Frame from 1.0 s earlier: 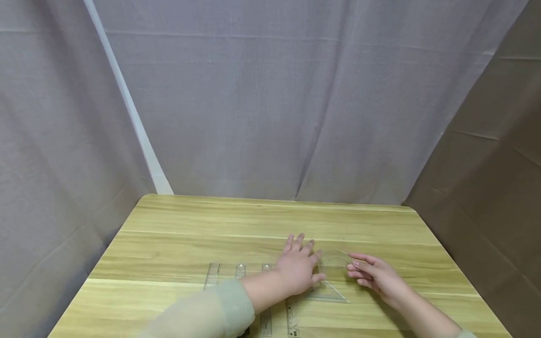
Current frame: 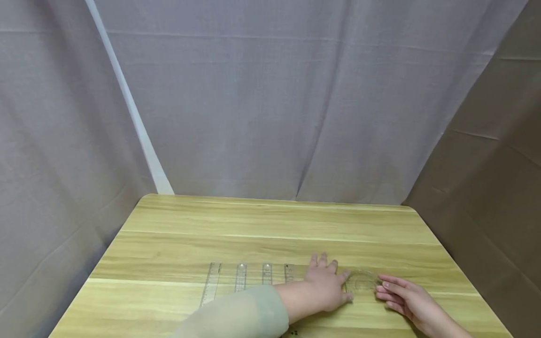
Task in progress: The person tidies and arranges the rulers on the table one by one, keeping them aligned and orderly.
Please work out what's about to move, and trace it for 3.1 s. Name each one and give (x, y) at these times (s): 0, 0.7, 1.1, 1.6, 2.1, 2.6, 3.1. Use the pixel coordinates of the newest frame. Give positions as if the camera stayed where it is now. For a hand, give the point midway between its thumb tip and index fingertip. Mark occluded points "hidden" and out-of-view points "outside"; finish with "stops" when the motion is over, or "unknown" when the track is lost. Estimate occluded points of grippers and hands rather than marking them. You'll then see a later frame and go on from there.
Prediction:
clear plastic protractor: (362, 284) (368, 286) (368, 286) (369, 286) stops
right hand: (386, 280) (392, 284) (391, 286) (392, 286) stops

